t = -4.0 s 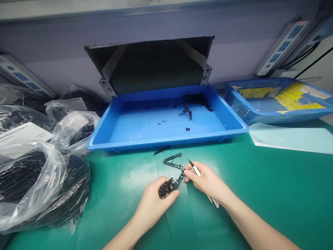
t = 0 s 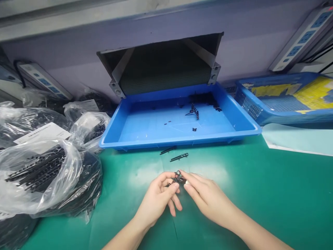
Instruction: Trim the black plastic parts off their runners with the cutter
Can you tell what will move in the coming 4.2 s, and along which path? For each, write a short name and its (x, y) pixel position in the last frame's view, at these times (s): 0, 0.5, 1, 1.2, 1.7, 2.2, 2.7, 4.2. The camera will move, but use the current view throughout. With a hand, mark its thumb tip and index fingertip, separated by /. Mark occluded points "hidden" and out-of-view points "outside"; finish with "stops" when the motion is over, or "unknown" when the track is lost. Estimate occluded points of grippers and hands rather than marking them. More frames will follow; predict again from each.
white and black utility cutter: (188, 183) (203, 190) (204, 194) (203, 190) (207, 167) (201, 175) (209, 188) (211, 188)
black perforated plastic strip: (178, 178) (178, 180) (178, 180) (176, 177) (178, 159) (176, 179) (175, 177) (174, 186)
black perforated plastic strip: (179, 157) (179, 157) (179, 157) (179, 157) (185, 157) (185, 174) (184, 175) (176, 185)
black perforated plastic strip: (168, 150) (168, 150) (168, 150) (168, 150) (168, 150) (168, 150) (168, 150) (188, 183)
left hand: (179, 180)/(179, 178) (181, 181)/(179, 182) (180, 180)/(177, 186) (174, 177)/(172, 179) (183, 160)/(183, 161) (189, 180)/(187, 178) (185, 177)/(183, 176) (190, 190)/(189, 191)
right hand: (187, 183)/(176, 174) (184, 185)/(176, 180) (185, 186)/(175, 178) (186, 183)/(177, 174) (200, 164)/(195, 157) (193, 172)/(189, 175) (191, 181)/(181, 172) (192, 176)/(190, 181)

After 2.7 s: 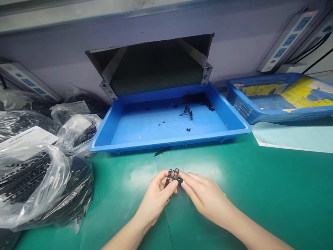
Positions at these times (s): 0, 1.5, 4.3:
white and black utility cutter: (203, 187) (206, 189) (212, 161)
black perforated plastic strip: (168, 179) (167, 189) hidden
black perforated plastic strip: (177, 176) (169, 187) hidden
black perforated plastic strip: (162, 151) (182, 184) hidden
left hand: (178, 178)/(177, 178) (182, 192)/(182, 192) unknown
right hand: (184, 183)/(174, 174) (185, 178)/(183, 182) (185, 107)/(185, 104)

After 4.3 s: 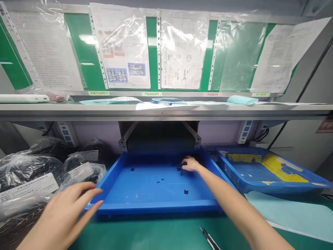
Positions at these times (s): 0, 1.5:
right hand: (182, 167)/(182, 164) (220, 174)/(218, 179)

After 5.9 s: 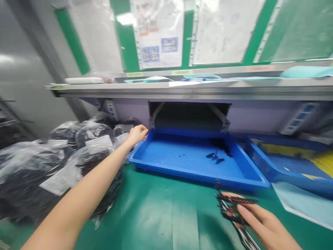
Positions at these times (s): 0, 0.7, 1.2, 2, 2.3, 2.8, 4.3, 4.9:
black plastic runner with parts: (235, 203) (203, 215) (189, 211) (208, 226) (210, 223) (218, 232) (244, 233) (230, 245)
black plastic runner with parts: (229, 210) (205, 217) (200, 199) (200, 199) (200, 199) (200, 199) (200, 199) (209, 217)
left hand: (153, 130)/(151, 135) (190, 190)/(190, 195) (185, 189)/(184, 202) (199, 209)/(194, 218) (200, 210)/(197, 218) (183, 199)/(183, 202) (194, 196)/(188, 201) (200, 210)/(202, 221)
right hand: (235, 205)/(225, 199) (211, 219)/(200, 216) (216, 225)/(201, 198) (208, 219)/(198, 212) (208, 224)/(197, 203) (212, 231)/(200, 226) (224, 204)/(221, 208) (211, 218)/(207, 222)

